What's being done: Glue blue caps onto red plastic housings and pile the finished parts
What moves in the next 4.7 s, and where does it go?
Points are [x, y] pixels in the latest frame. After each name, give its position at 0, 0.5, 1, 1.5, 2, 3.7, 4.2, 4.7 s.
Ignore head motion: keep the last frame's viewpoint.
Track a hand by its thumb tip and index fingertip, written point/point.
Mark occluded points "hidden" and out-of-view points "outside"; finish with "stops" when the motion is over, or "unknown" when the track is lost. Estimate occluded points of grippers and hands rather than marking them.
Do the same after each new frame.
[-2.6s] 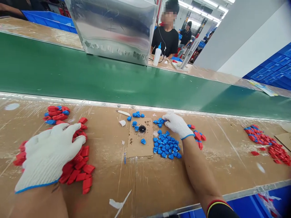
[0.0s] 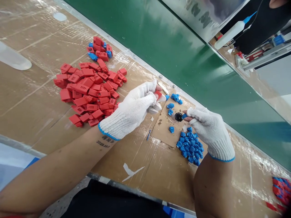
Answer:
red plastic housing: [158, 94] [158, 95] [160, 95] [161, 96] [183, 124] hidden hidden hidden
blue plastic cap: [184, 116] [182, 116] [182, 116] [189, 116] [222, 132] hidden [214, 144] hidden
left hand: [159, 97]/[161, 92] [160, 97]/[162, 93] [161, 97]/[162, 93] [165, 97]/[164, 92] [193, 129]/[182, 123] [141, 84]/[139, 76] unknown
right hand: [191, 118]/[183, 118] [190, 120]/[180, 116] [189, 119]/[180, 118] [192, 118]/[187, 118] [218, 133]/[219, 126] unknown

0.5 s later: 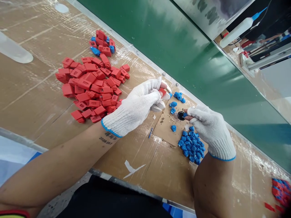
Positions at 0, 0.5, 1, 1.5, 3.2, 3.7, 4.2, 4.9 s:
red plastic housing: [162, 92] [164, 93] [165, 94] [188, 123] hidden hidden hidden hidden
blue plastic cap: [185, 115] [185, 115] [192, 115] [230, 132] hidden [216, 144] hidden hidden
red plastic housing: hidden hidden hidden hidden hidden hidden [153, 87] [178, 114]
left hand: [165, 94]/[166, 90] [165, 95]/[166, 90] [169, 95]/[169, 90] [198, 128]/[187, 122] [145, 80]/[143, 72] unknown
right hand: [193, 119]/[183, 115] [192, 118]/[183, 117] [196, 117]/[190, 117] [226, 133]/[227, 126] unknown

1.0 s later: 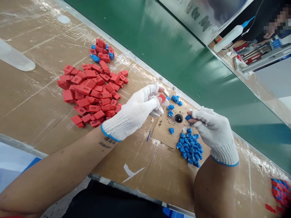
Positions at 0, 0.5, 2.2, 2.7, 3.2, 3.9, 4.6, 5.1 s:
red plastic housing: [162, 98] [183, 126] hidden hidden hidden hidden hidden hidden
blue plastic cap: [188, 117] [220, 133] hidden [213, 146] hidden hidden hidden hidden
red plastic housing: hidden hidden hidden hidden [150, 93] [174, 117] [167, 110] [167, 109]
blue plastic cap: hidden hidden hidden hidden hidden [206, 121] [182, 120] [181, 119]
left hand: [165, 99]/[165, 94] [192, 131]/[182, 125] [142, 86]/[141, 79] unknown
right hand: [192, 119]/[187, 119] [217, 135]/[218, 128] unknown

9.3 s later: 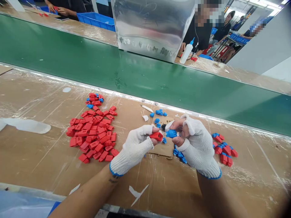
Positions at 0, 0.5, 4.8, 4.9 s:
blue plastic cap: [171, 134] [162, 137] hidden hidden
red plastic housing: hidden hidden [129, 105] [136, 113]
left hand: [160, 140]/[158, 132] [156, 141]/[148, 144] [131, 101]/[131, 104] [137, 105]/[135, 107]
right hand: [169, 135]/[177, 137] [162, 139]/[172, 144] [184, 127]/[183, 129] [184, 128]/[182, 131]

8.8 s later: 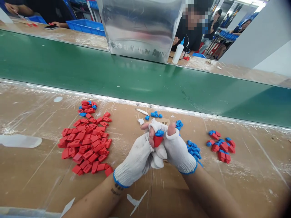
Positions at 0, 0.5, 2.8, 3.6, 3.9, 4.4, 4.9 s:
red plastic housing: hidden hidden [127, 138] [153, 141] [134, 121] stops
blue plastic cap: hidden hidden hidden [161, 135] [163, 128] [160, 130] [164, 128]
left hand: [159, 137]/[154, 143] [157, 135]/[160, 145] [128, 140]/[131, 135] [159, 136]/[155, 146] [138, 119]/[138, 116] [141, 123]/[136, 121] [139, 122]/[133, 121]
right hand: [175, 119]/[146, 136] [167, 126]/[153, 141] unknown

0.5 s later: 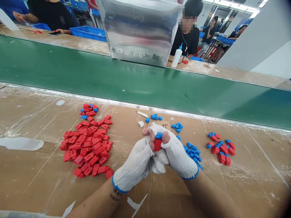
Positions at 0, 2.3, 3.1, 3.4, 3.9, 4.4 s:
red plastic housing: hidden [129, 140] [154, 143] [135, 124] stops
blue plastic cap: hidden hidden [162, 137] [163, 131] [160, 132] [164, 131]
left hand: [158, 137]/[161, 147] [130, 142]/[133, 137] [159, 138]/[156, 148] [140, 122]/[139, 118] [142, 125]/[137, 123] [140, 124]/[134, 123]

